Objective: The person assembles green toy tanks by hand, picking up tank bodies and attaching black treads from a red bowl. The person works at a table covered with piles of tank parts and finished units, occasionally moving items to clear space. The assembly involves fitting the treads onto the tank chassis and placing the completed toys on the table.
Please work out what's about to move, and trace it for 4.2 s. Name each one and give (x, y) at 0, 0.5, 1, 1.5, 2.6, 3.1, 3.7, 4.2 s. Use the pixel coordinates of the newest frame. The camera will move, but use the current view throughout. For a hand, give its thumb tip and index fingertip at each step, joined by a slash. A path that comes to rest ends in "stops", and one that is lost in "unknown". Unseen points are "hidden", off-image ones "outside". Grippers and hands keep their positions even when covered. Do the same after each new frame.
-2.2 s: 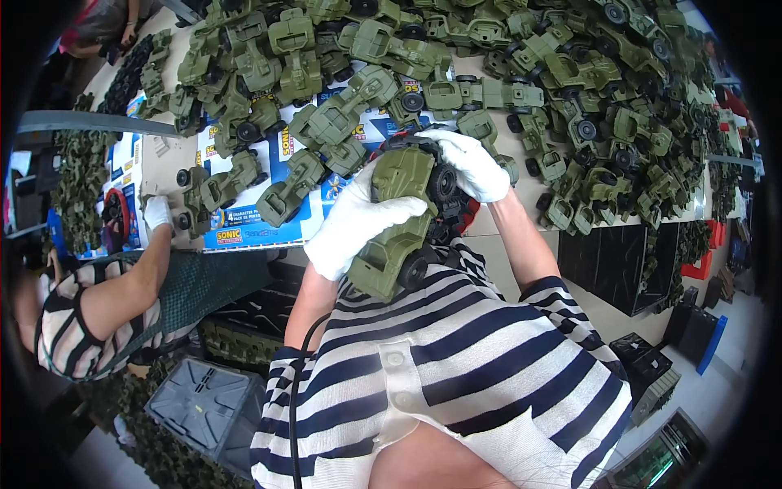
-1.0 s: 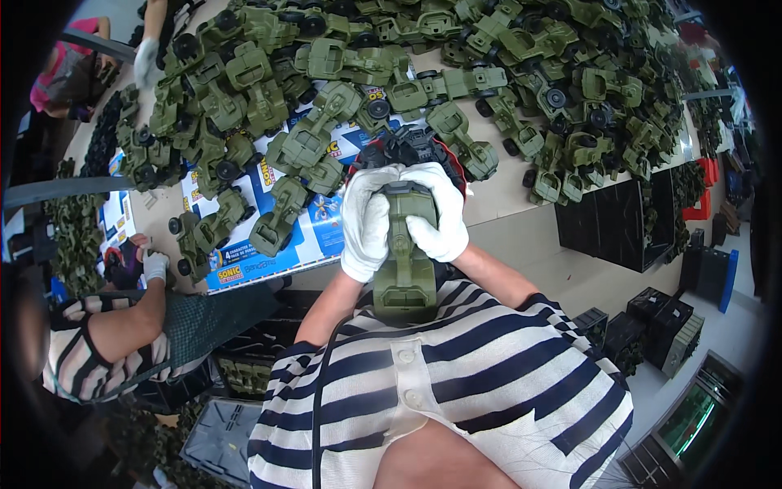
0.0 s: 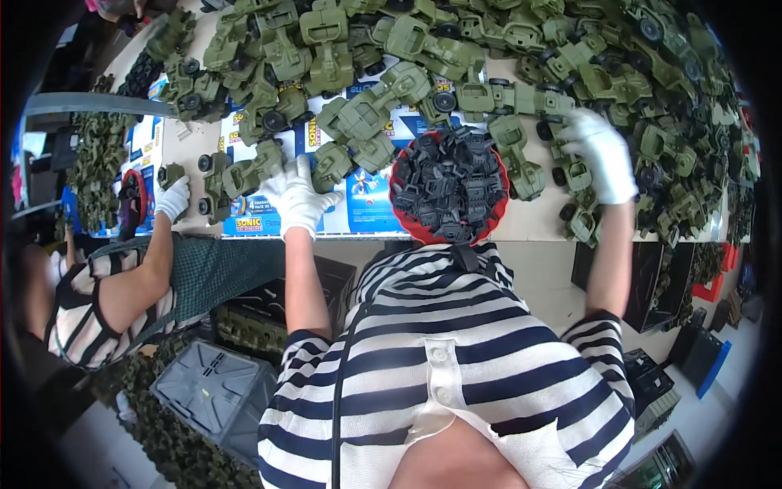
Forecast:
green toy vehicle: (323, 187) (325, 192) (340, 206) (376, 211) (439, 233) (436, 232) (434, 227) (443, 232)
black plastic toy part: hidden hidden hidden (480, 182) (481, 171) (469, 164) (461, 154) (441, 160)
left hand: (335, 189)/(298, 158) (338, 188)/(330, 181) (338, 198)/(339, 187) (375, 206)/(375, 189) (458, 240)/(458, 198) (456, 238)/(458, 216) (458, 217)/(459, 199) (432, 203)/(422, 137)
right hand: (588, 124)/(580, 115) (508, 187)/(539, 158) (529, 190)/(552, 161) (477, 184)/(485, 176) (493, 198)/(472, 154) (480, 183)/(462, 153) (483, 174)/(462, 145) (446, 190)/(445, 148)

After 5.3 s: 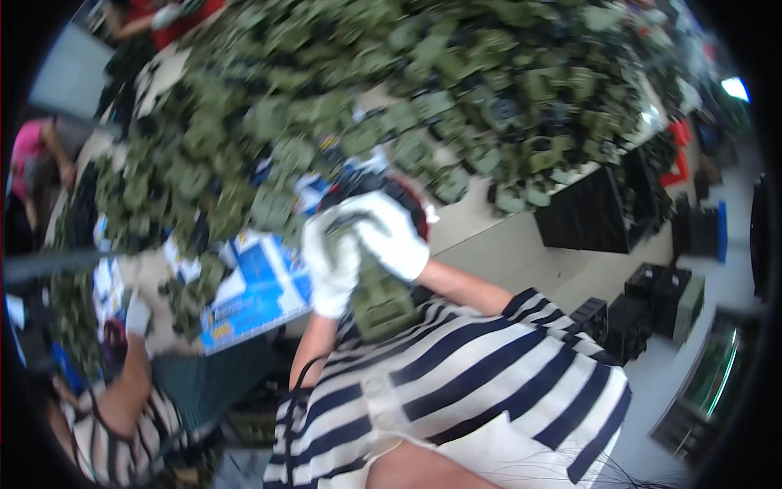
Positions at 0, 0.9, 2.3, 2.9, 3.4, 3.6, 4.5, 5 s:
green toy vehicle: (280, 183) (280, 183) (265, 216) (342, 265) (349, 263) (348, 265) (360, 249) (357, 270)
black plastic toy part: hidden hidden (397, 177) (360, 178) (368, 198) (362, 194) (349, 184) (341, 212)
left hand: (348, 235)/(333, 213) (317, 248)/(313, 239) (289, 207)/(244, 184) (358, 257)/(340, 214) (370, 260)/(346, 208) (367, 258)/(350, 214) (378, 239)/(326, 197) (342, 252)/(327, 200)
right hand: (355, 231)/(347, 210) (453, 178)/(460, 142) (396, 179)/(399, 171) (372, 172)/(368, 153) (383, 218)/(350, 184) (381, 209)/(349, 183) (367, 170)/(345, 184) (347, 255)/(339, 200)

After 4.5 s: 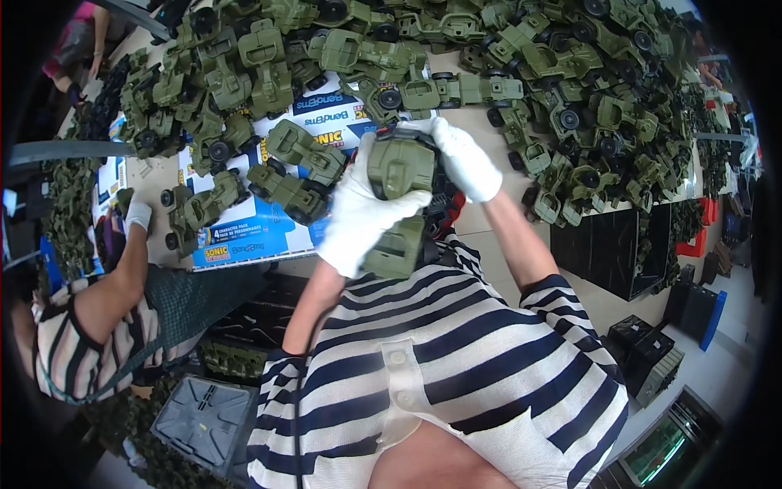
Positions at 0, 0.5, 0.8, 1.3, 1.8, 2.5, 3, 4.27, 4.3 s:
green toy vehicle: (397, 205) (392, 226) (391, 230) (676, 44) hidden hidden hidden hidden hidden
green toy vehicle: (305, 152) (305, 152) (305, 152) (305, 152) (312, 148) (374, 203) (388, 227) (403, 229) (402, 230)
black plastic toy part: (408, 136) (395, 160) (392, 168) hidden hidden hidden hidden hidden hidden
black plastic toy part: hidden hidden hidden hidden (420, 128) (429, 135) (415, 151) (408, 156) (406, 156)
left hand: (421, 201)/(376, 141) (388, 202)/(381, 144) (393, 181)/(390, 155) (287, 157)/(282, 133) (304, 164)/(317, 138) (388, 215)/(376, 166) (404, 225)/(408, 187) (399, 181)/(400, 142) (393, 180)/(400, 142)
right hand: (433, 127)/(401, 134) (385, 207)/(396, 148) (396, 190)/(402, 155) (700, 77)/(683, 65) (417, 128)/(430, 112) (422, 148)/(421, 129) (430, 168)/(405, 140) (439, 143)/(408, 142) (435, 146)/(408, 141)

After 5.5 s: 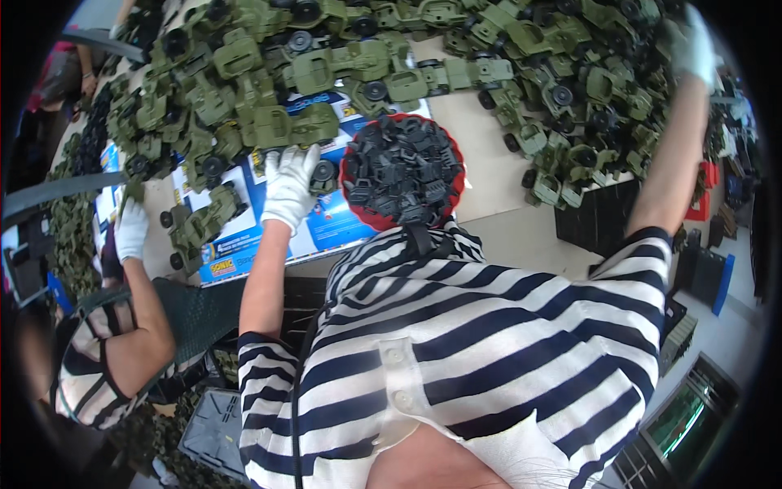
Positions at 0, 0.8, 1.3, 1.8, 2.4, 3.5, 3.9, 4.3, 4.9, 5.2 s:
green toy vehicle: (297, 170) (339, 209) (366, 222) (370, 221) (376, 230) hidden hidden hidden hidden hidden
green toy vehicle: (293, 126) (293, 126) (293, 126) (293, 126) (293, 126) (309, 169) (297, 190) (368, 212) (363, 208) (372, 211)
black plastic toy part: hidden (398, 123) (384, 146) (380, 144) (376, 161) hidden hidden hidden hidden hidden
black plastic toy part: hidden hidden hidden hidden hidden hidden (450, 141) (400, 168) (404, 126) (397, 133)
left hand: (312, 191)/(315, 145) (341, 197)/(350, 180) (366, 181)/(379, 175) (368, 169)/(385, 165) (354, 172)/(367, 153) (319, 170)/(291, 138) (309, 182)/(298, 155) (397, 218)/(389, 167) (388, 195)/(378, 162) (396, 195)/(387, 172)
right hand: (656, 16)/(655, 9) (416, 133)/(403, 110) (402, 148)/(377, 136) (398, 144)/(375, 136) (381, 197)/(377, 153) (445, 144)/(453, 121) (444, 157)/(439, 145) (406, 160)/(394, 150) (418, 133)/(397, 114) (417, 142)/(390, 126)

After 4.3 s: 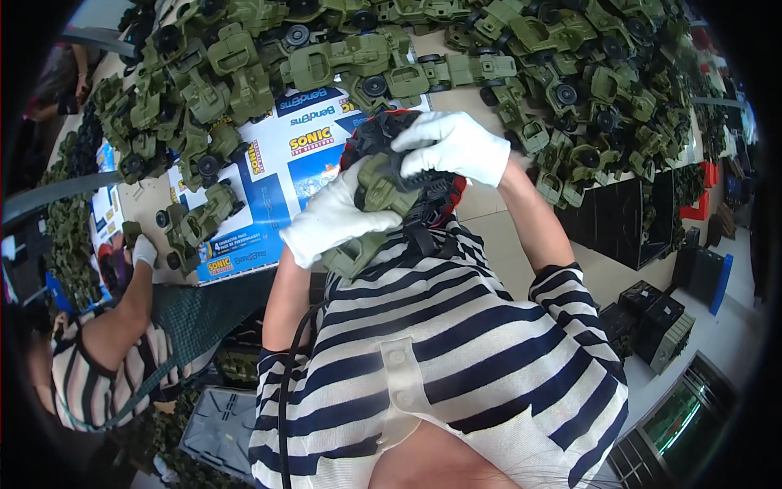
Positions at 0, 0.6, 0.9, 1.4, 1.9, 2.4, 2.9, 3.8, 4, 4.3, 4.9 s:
green toy vehicle: (368, 215) (364, 211) (374, 213) (387, 203) (381, 219) (392, 204) (657, 8) hidden hidden hidden hidden
green toy vehicle: hidden hidden hidden hidden hidden hidden hidden (288, 202) (291, 193) (290, 206) (360, 209)
black plastic toy part: (401, 167) (405, 124) (398, 131) (396, 124) (376, 150) (389, 138) hidden hidden hidden hidden hidden
black plastic toy part: hidden hidden hidden hidden hidden hidden hidden (426, 127) (440, 129) (437, 138) (383, 140)
left hand: (398, 219)/(390, 165) (389, 197)/(378, 161) (397, 197)/(388, 171) (409, 189)/(380, 145) (378, 199)/(362, 134) (388, 152)/(374, 127) (216, 45)/(143, 63) (267, 159)/(259, 161) (303, 188)/(267, 159) (308, 198)/(289, 165) (385, 217)/(375, 158)
right hand: (407, 160)/(395, 148) (420, 131)/(398, 110) (419, 141)/(391, 124) (419, 125)/(389, 119) (378, 214)/(380, 131) (403, 146)/(406, 124) outside (427, 137)/(431, 120) (446, 128)/(440, 124) (444, 126)/(431, 128) (395, 134)/(374, 121)

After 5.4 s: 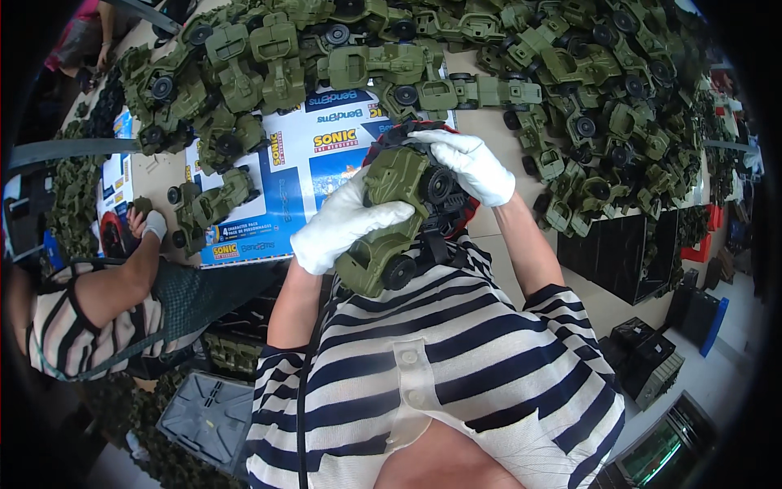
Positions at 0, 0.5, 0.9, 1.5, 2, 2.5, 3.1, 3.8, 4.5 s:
green toy vehicle: (386, 220) (387, 221) (396, 214) (397, 226) (401, 193) hidden hidden hidden hidden
green toy vehicle: hidden hidden hidden (334, 131) (334, 131) (334, 131) (317, 181) (380, 197) (385, 204)
black plastic toy part: (413, 143) (412, 143) (409, 140) (402, 155) (408, 127) hidden hidden hidden hidden
black plastic toy part: hidden hidden hidden hidden hidden hidden (461, 148) (430, 160) (432, 136)
left hand: (411, 210)/(406, 172) (411, 206)/(406, 171) (425, 200)/(404, 155) (415, 194)/(398, 144) (362, 147)/(360, 127) (327, 170)/(301, 130) (333, 185)/(318, 162) (393, 215)/(380, 158) (405, 200)/(393, 156)
right hand: (434, 149)/(414, 137) (438, 150)/(414, 138) (438, 141)/(415, 139) (406, 187)/(409, 149) (429, 134)/(432, 120) (670, 31)/(678, 35) (461, 156)/(464, 140) (440, 147)/(425, 134) (434, 155)/(425, 121)

